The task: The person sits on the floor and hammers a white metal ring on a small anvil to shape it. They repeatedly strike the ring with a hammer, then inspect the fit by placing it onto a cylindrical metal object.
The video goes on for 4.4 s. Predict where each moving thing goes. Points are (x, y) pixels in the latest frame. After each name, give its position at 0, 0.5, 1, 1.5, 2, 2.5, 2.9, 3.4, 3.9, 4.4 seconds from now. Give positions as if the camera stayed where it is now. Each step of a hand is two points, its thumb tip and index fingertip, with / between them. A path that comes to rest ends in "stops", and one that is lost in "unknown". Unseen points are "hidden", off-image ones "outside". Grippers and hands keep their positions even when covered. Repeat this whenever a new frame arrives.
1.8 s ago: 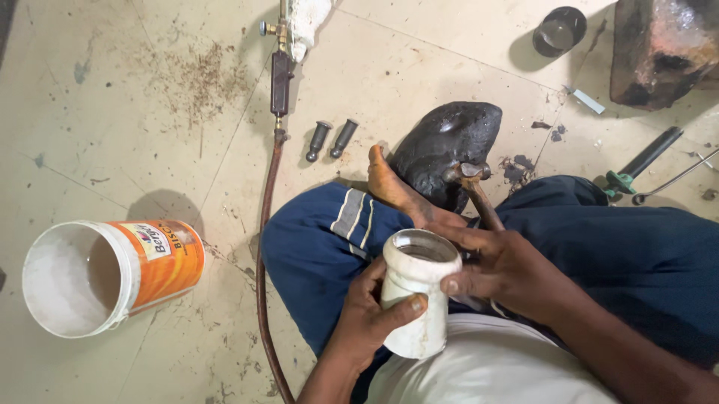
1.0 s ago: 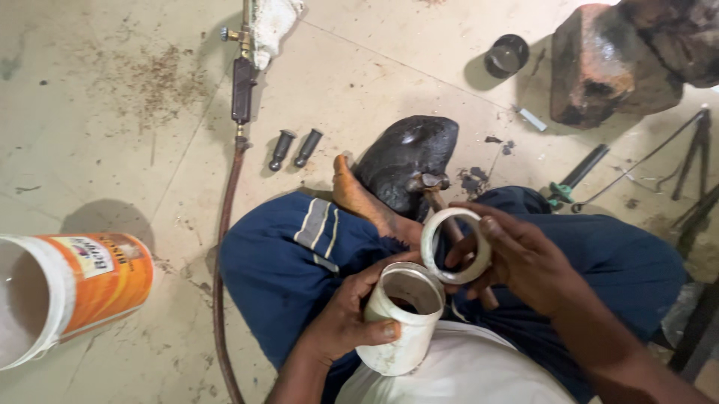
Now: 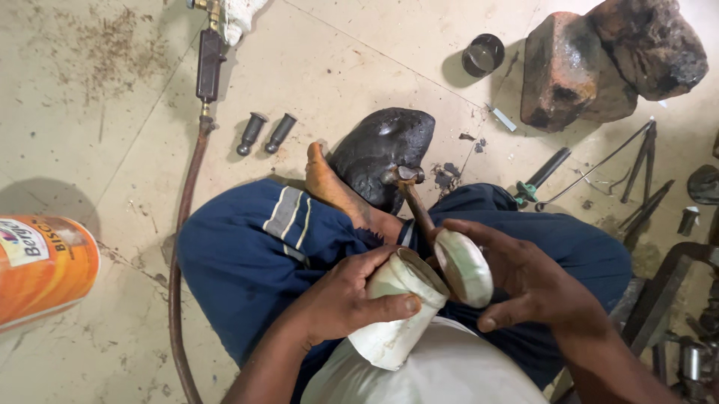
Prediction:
white metal ring: (464, 268) (453, 282) (454, 250) (449, 253) (454, 267) (459, 281) (462, 288) (438, 298) (439, 315) (470, 301)
white metal cylinder: (398, 311) (406, 319) (379, 293) (344, 253) (370, 290) (371, 300) (388, 307) (397, 305) (408, 312) (420, 310)
left hand: (413, 310)/(419, 272) (434, 334)/(421, 273) (385, 273)/(385, 241) (330, 229)/(348, 213) (340, 261)/(382, 238) (376, 304)/(390, 254) (401, 331)/(402, 256) (417, 351)/(417, 262) (424, 371)/(431, 276) (442, 353)/(452, 281)
right hand: (488, 331)/(451, 232) (474, 326)/(437, 237) (478, 280)/(437, 216) (481, 269)/(437, 221) (497, 279)/(439, 232) (510, 276)/(441, 256) (476, 333)/(463, 247) (447, 361)/(447, 250) (449, 389)/(451, 268) (484, 357)/(449, 272)

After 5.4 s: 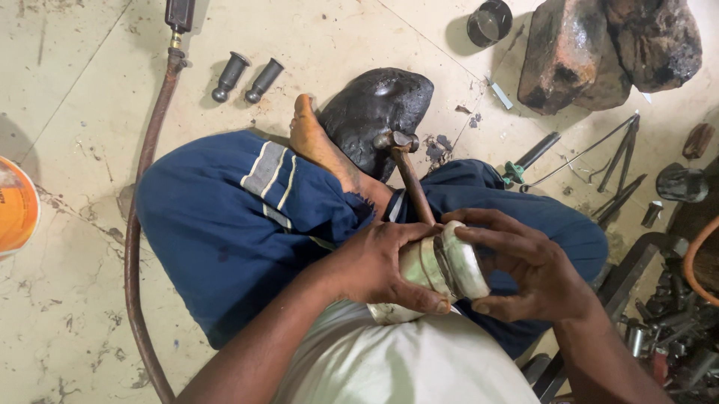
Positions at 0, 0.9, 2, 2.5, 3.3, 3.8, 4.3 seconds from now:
white metal ring: (465, 261) (459, 263) (481, 255) (462, 264) (457, 269) (460, 285) (442, 285)
white metal cylinder: (415, 277) (414, 277) (419, 272) (421, 276) (418, 280) (425, 290) (400, 285)
left hand: (439, 317)/(445, 239) (443, 316)/(445, 241) (438, 310)/(432, 238) (441, 322)/(441, 230) (437, 322)/(442, 236) (440, 339)/(438, 261) (410, 334)/(430, 242)
right hand: (473, 307)/(457, 234) (470, 308)/(454, 233) (482, 310)/(479, 216) (462, 326)/(460, 238) (463, 329)/(455, 239) (460, 352)/(456, 266) (439, 363)/(465, 198)

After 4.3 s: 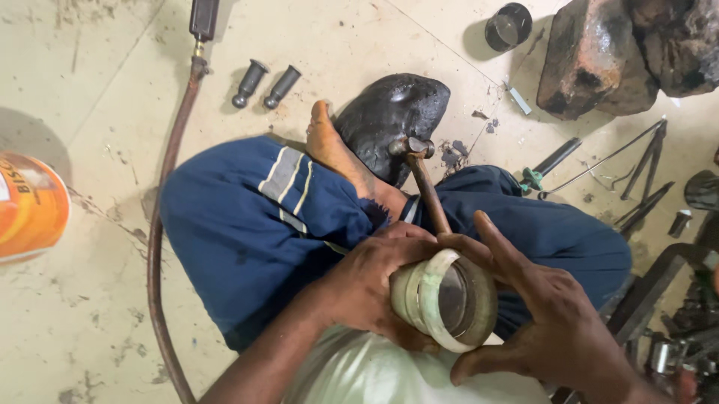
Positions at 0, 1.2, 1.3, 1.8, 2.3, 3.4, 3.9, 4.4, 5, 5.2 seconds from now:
white metal ring: (458, 300) (434, 313) (433, 313) (434, 311) (425, 316) (427, 297) (394, 241) (382, 241) (375, 239) (374, 240)
white metal cylinder: (416, 296) (403, 308) (403, 307) (404, 305) (402, 310) (405, 299) (373, 242) (358, 246) stops
left hand: (425, 347)/(446, 254) (405, 358)/(432, 259) (410, 356)/(427, 257) (413, 358)/(423, 257) (411, 363)/(420, 265) (410, 348)/(415, 261) (393, 273)/(377, 202) (381, 303)/(364, 201) (386, 295)/(368, 205) (379, 291)/(367, 197)
right hand: (455, 379)/(484, 212) (423, 385)/(441, 263) (419, 386)/(439, 267) (425, 383)/(439, 264) (420, 385)/(431, 274) (420, 361)/(427, 248) (403, 292)/(387, 192) (390, 286)/(366, 192) (385, 282)/(375, 191) (381, 285)/(373, 189)

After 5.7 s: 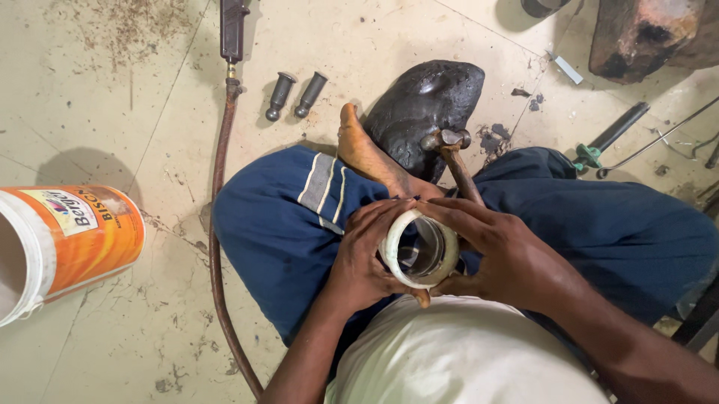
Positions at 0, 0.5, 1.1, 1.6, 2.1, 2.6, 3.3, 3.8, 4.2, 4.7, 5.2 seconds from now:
white metal ring: (421, 248) (511, 223) (470, 214) (447, 220) (444, 224) (471, 255) (453, 253) (458, 239) (455, 237) (453, 241) (471, 247)
white metal cylinder: (409, 252) (407, 304) stops
left hand: (431, 298)/(408, 201) (464, 246)/(441, 168) (437, 242)/(432, 185) (417, 244)/(412, 193) (409, 240)/(409, 193) (439, 258)/(449, 215) (415, 282)/(425, 192) (416, 261)/(422, 191) (412, 261)/(424, 195) (432, 256)/(425, 191) (453, 265)/(447, 198)
right hand: (434, 296)/(419, 201) (582, 233)/(477, 211) (529, 213)/(474, 194) (508, 209)/(454, 206) (501, 218)/(452, 204) (474, 313)/(464, 191) (491, 327)/(485, 197) (481, 277)/(502, 206) (480, 273)/(498, 210) (475, 287)/(487, 218) (489, 305)/(493, 207)

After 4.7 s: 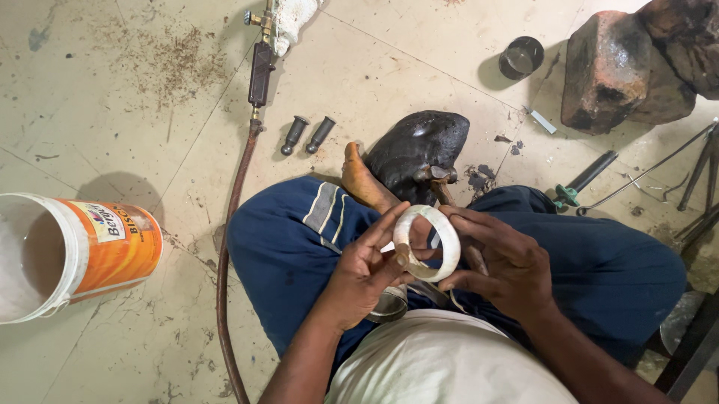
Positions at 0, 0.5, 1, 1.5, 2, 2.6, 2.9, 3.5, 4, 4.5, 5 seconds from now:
white metal ring: (427, 244) (441, 247) (430, 255) (420, 250) (417, 246) (415, 250) (416, 247) (433, 240) (440, 234) (440, 243) (437, 241)
left hand: (409, 255)/(406, 205) (425, 262)/(424, 212) (416, 265)/(428, 209) (376, 249)/(426, 209) (373, 238)/(422, 202) (372, 235)/(420, 211) (374, 230)/(419, 206) (392, 225)/(424, 207) (396, 223)/(443, 240) (402, 225)/(432, 249) (394, 222)/(421, 255)
right hand: (445, 283)/(452, 221) (453, 292)/(456, 212) (440, 310)/(447, 221) (432, 295)/(444, 220) (445, 287)/(450, 217) (444, 288)/(449, 225) (444, 286)/(451, 225) (463, 251)/(455, 221) (477, 223)/(460, 214) (480, 224)/(454, 237) (480, 228)/(455, 233)

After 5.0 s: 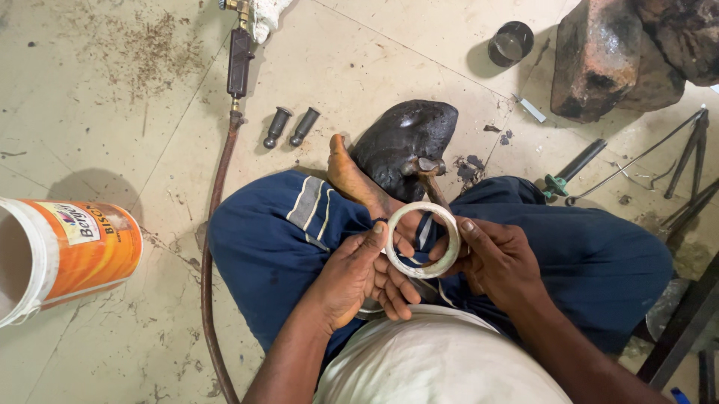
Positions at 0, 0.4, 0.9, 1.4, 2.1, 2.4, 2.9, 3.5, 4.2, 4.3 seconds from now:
white metal ring: (422, 239) (424, 233) (437, 234) (431, 229) (433, 227) (431, 229) (430, 226) (468, 210) (499, 214) (503, 217)
white metal cylinder: (371, 301) (371, 301) (371, 301) (371, 301) (371, 301) (371, 301) (371, 301) (371, 272) (377, 277) (378, 259)
left hand: (377, 221)/(406, 253) (377, 222)/(409, 252) (410, 254)/(425, 244) (409, 255)/(424, 237) (405, 249)/(419, 227) (405, 249)/(419, 230) (402, 251)/(415, 229) (378, 265)/(348, 213) (368, 309)/(394, 265) (380, 304)/(376, 228)
right hand: (467, 224)/(441, 229) (468, 231)/(448, 207) (483, 217)/(454, 198) (478, 229)/(454, 205) (476, 228)/(459, 202) (475, 228)/(459, 204) (474, 230)/(455, 212) (488, 242)/(489, 240) (552, 227)/(499, 200) (552, 235)/(505, 204)

